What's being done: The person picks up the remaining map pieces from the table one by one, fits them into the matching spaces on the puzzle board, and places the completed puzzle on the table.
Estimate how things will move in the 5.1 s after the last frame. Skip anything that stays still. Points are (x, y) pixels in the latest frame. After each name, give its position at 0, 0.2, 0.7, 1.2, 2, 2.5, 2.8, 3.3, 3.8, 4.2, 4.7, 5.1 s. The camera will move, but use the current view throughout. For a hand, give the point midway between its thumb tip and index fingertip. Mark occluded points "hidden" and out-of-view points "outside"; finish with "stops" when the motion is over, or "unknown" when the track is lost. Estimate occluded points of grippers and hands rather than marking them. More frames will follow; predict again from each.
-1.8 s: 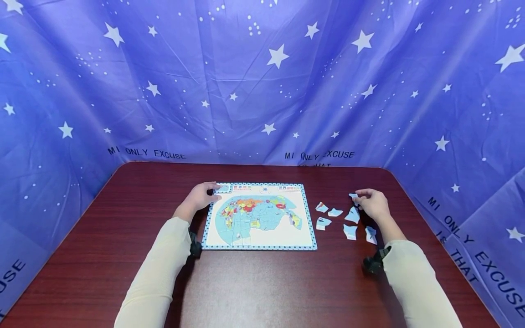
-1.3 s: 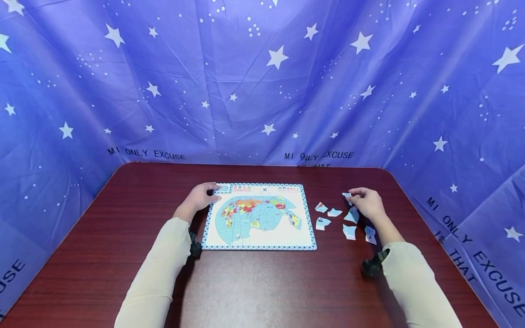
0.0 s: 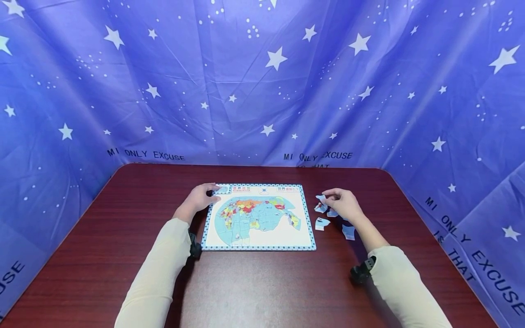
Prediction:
small light blue map piece: (322, 199) (317, 200) (311, 204) (304, 207) (297, 210) (294, 210) stops
right hand: (327, 198) (323, 199) (315, 203) (310, 205) (303, 210) stops

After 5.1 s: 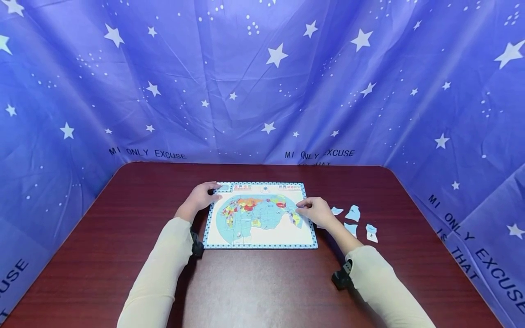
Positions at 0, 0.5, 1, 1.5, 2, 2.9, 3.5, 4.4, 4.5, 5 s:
right hand: (301, 209) (301, 209) (300, 208) (301, 207) (302, 208) (301, 207) (301, 208) (314, 201) (317, 200) (326, 200)

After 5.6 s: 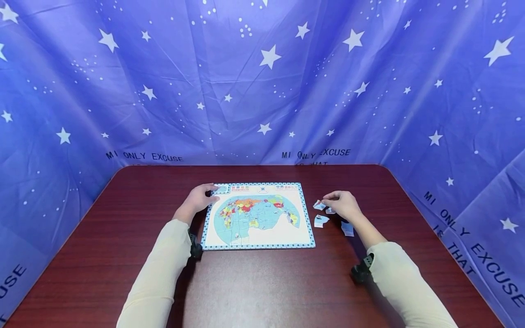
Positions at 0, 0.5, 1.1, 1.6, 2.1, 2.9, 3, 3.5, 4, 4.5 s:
right hand: (328, 201) (331, 201) (340, 202) (349, 202) (355, 204) (357, 211) (357, 211) (357, 210) (358, 204) (359, 199)

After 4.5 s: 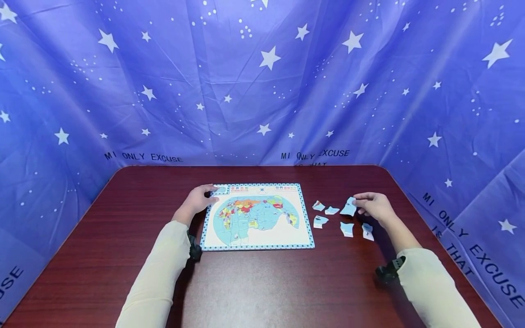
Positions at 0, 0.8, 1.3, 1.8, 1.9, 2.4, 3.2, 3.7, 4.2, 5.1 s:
large light blue map piece: (349, 207) (323, 209) (307, 216) (290, 221) (287, 222) (282, 222) stops
right hand: (358, 200) (333, 202) (316, 207) (298, 213) (295, 214) (290, 216) (287, 217) (283, 222) stops

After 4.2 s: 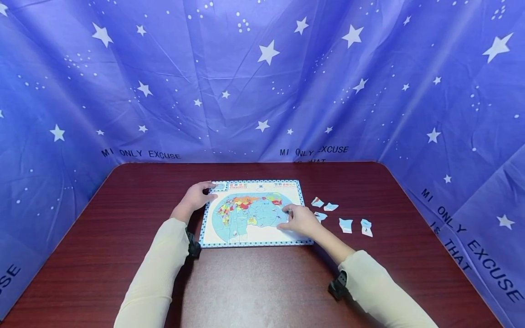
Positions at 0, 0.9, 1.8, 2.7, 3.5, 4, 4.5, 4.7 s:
right hand: (283, 220) (283, 220) (287, 221) (289, 221) (314, 207) (323, 205) stops

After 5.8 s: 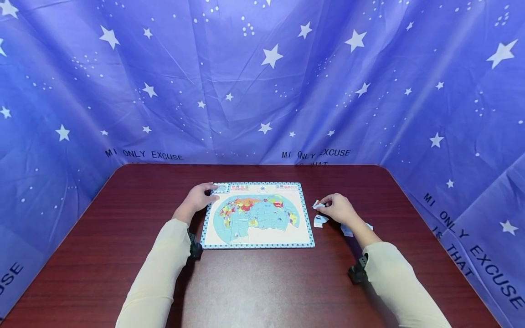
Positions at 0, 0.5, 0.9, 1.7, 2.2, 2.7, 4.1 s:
blue map piece with red tip: (318, 206) (316, 209) (312, 213) (298, 226) (293, 229) stops
right hand: (324, 207) (323, 210) (317, 216) (301, 228) (296, 232) stops

